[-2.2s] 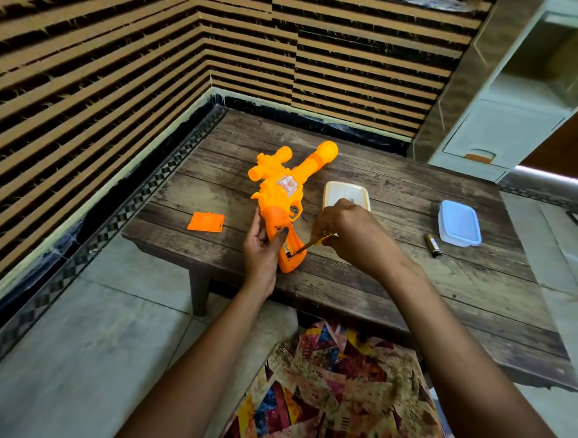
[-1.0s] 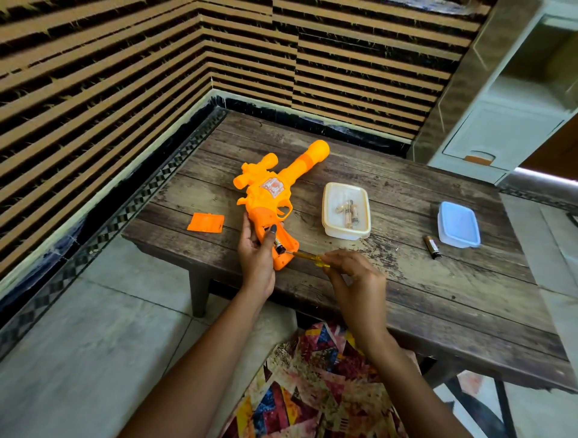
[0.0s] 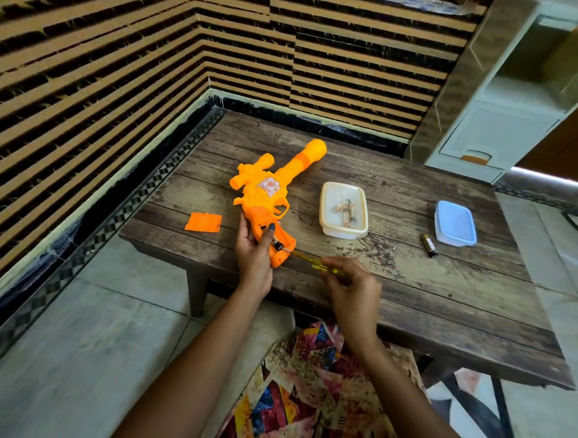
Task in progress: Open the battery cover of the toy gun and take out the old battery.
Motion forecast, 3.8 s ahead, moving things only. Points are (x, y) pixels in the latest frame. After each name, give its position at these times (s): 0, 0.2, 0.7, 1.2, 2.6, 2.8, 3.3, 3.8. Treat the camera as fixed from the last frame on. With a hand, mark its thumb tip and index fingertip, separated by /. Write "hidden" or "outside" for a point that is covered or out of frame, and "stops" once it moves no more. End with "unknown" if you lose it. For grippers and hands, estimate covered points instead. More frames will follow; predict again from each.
yellow screwdriver: (316, 264) (318, 264) (383, 255) (387, 263) stops
AA battery: (275, 243) (276, 243) (277, 243) (277, 244) (311, 240) (325, 239) (415, 240) (421, 249)
right hand: (323, 271)/(320, 256) (324, 273)/(321, 258) (394, 276)/(389, 260) (343, 256)/(341, 240) (318, 250)/(317, 244) (331, 248)/(330, 242) (417, 252)/(421, 249) (426, 256)/(433, 259)

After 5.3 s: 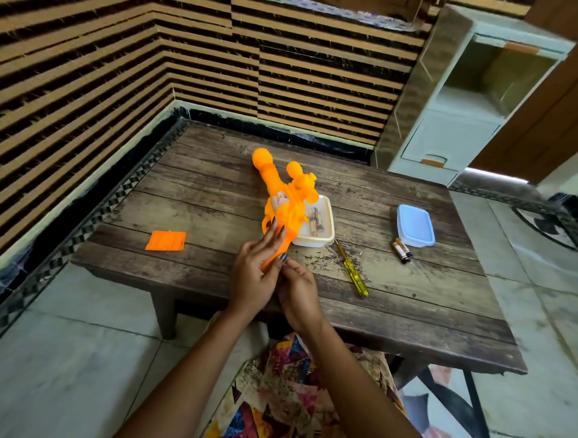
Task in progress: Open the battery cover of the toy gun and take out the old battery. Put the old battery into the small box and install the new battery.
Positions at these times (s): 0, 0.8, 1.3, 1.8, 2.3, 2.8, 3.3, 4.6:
orange toy gun: (284, 203) (223, 205) (228, 208) (230, 208) (229, 208) (230, 209) (234, 209) (223, 202)
AA battery: hidden (274, 253) (391, 241) (393, 254) stops
left hand: (281, 254)/(281, 221) (229, 242)/(206, 232) (228, 245)/(211, 233) (227, 247)/(216, 233) (227, 244)/(214, 230) (230, 244)/(219, 230) (234, 248)/(222, 234) (223, 249)/(217, 235)
right hand: (276, 263)/(266, 253) (274, 262)/(274, 251) (390, 251)/(394, 246) (398, 261)/(404, 260) (394, 256)/(409, 253) (391, 251)/(406, 251) (251, 281)/(261, 249) (236, 265)/(250, 230)

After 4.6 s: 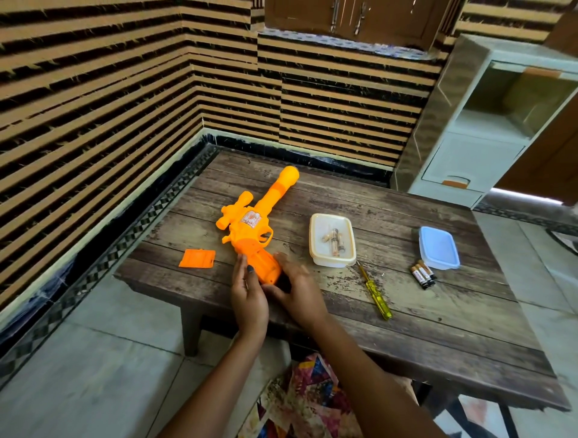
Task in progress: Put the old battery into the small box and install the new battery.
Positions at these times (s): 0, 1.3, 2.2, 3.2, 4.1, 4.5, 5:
small white plastic box: (437, 252) (437, 252) (437, 252) (476, 297) (465, 333) (464, 333) (459, 332)
blue plastic lid: (439, 247) (439, 247) (439, 247) (479, 292) (468, 329) stops
left hand: (249, 267)/(244, 254) (430, 285)/(441, 264) (463, 291)/(468, 267) (474, 305)/(482, 277) (467, 357)/(462, 335) (465, 351)/(466, 332) (470, 356)/(465, 328)
right hand: (261, 283)/(275, 249) (465, 278)/(464, 267) (460, 264)/(462, 262) (504, 310)/(495, 302) (460, 360)/(476, 301) (454, 359)/(478, 300) (449, 358)/(470, 305)

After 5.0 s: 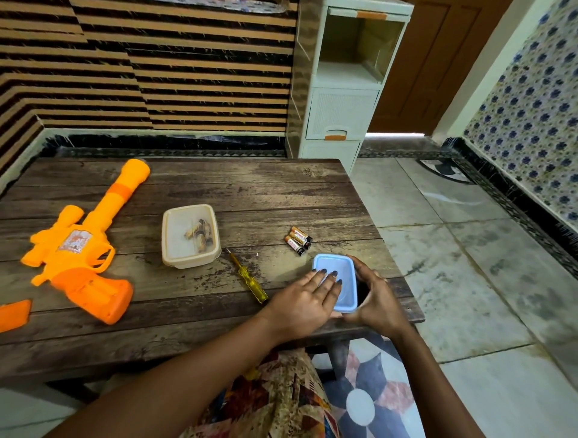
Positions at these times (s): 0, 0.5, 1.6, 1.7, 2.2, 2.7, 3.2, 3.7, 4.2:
AA battery: (294, 245) (294, 245) (294, 245) (294, 245) (294, 245) (294, 245) (294, 245) (285, 244) (287, 256)
small white plastic box: (335, 286) (333, 284) (332, 284) (332, 285) (331, 287) (310, 298) (295, 300) stops
blue plastic lid: (335, 283) (333, 280) (349, 224) (352, 233) (348, 238) stops
left hand: (340, 310)/(336, 282) (343, 298)/(333, 280) (330, 219)/(334, 221) (334, 230)/(336, 230) (339, 247)/(330, 237) (317, 324)/(292, 255) (299, 334)/(275, 275) (296, 332)/(273, 272) (296, 331)/(272, 271)
right hand: (327, 316)/(341, 257) (327, 313)/(340, 256) (326, 319)/(339, 255) (327, 318)/(339, 256) (325, 321)/(337, 256) (308, 335)/(312, 264) (303, 244)/(302, 240) (285, 241)/(299, 243) (292, 263)/(295, 261)

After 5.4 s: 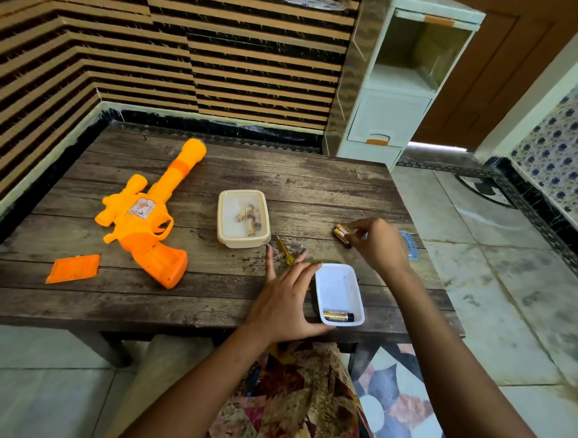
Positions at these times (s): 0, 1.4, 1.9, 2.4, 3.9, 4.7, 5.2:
AA battery: (344, 231) (344, 231) (344, 231) (344, 231) (332, 300) stops
AA battery: (340, 236) (333, 240) (334, 273) (333, 308) stops
blue plastic lid: (406, 245) (406, 245) (406, 245) (406, 245) (406, 245) (387, 242) (380, 240)
right hand: (346, 233)/(345, 227) (331, 236)/(340, 239) (340, 282)/(342, 275) (342, 297)/(339, 288) (338, 285)/(329, 287) (372, 252)/(369, 241) (387, 245)/(382, 245)

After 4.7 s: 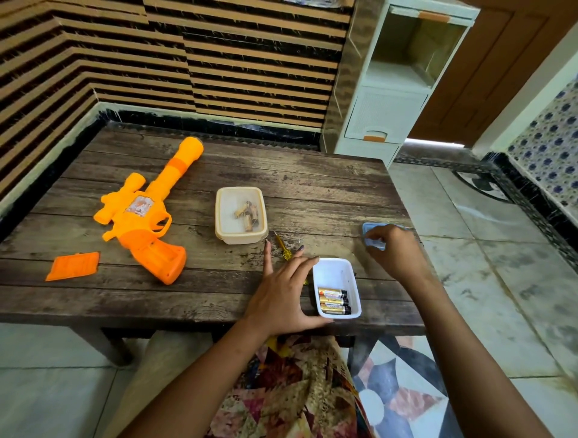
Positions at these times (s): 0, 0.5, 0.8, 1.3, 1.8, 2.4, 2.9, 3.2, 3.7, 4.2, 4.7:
AA battery: (332, 293) (332, 293) (332, 293) (332, 293) hidden hidden hidden hidden hidden (370, 267) hidden
AA battery: (333, 302) (333, 302) (333, 302) (333, 302) hidden hidden hidden hidden hidden (364, 269) hidden
AA battery: (335, 310) (335, 310) (335, 310) (335, 310) hidden hidden hidden hidden hidden (357, 271) hidden
small white plastic box: (336, 288) (336, 288) (336, 288) (337, 291) (332, 289) (349, 288) (359, 276) (361, 280) (360, 281) (372, 273) (366, 277)
blue plastic lid: (383, 236) (376, 234) (368, 244) (344, 294) (332, 287) (349, 287) (361, 273) (362, 276) (361, 277) (373, 269) (368, 273)
left hand: (337, 318)/(317, 257) (336, 318)/(317, 257) (336, 319)/(317, 257) (336, 319)/(322, 253) (335, 317)/(323, 260) (348, 280)/(338, 244) (346, 257)/(345, 242) (345, 244)/(347, 248) (344, 246)/(344, 247) (348, 261)/(351, 251) (345, 242)/(345, 248)
right hand: (369, 246)/(366, 235) (383, 239)/(378, 239) (378, 230)/(380, 229) (346, 270)/(343, 274) (337, 258)/(337, 264) (355, 263)/(346, 262) (365, 253)/(356, 251) (368, 247)/(352, 251) (368, 251)/(357, 258) (391, 268)/(387, 266) (380, 256)/(372, 265)

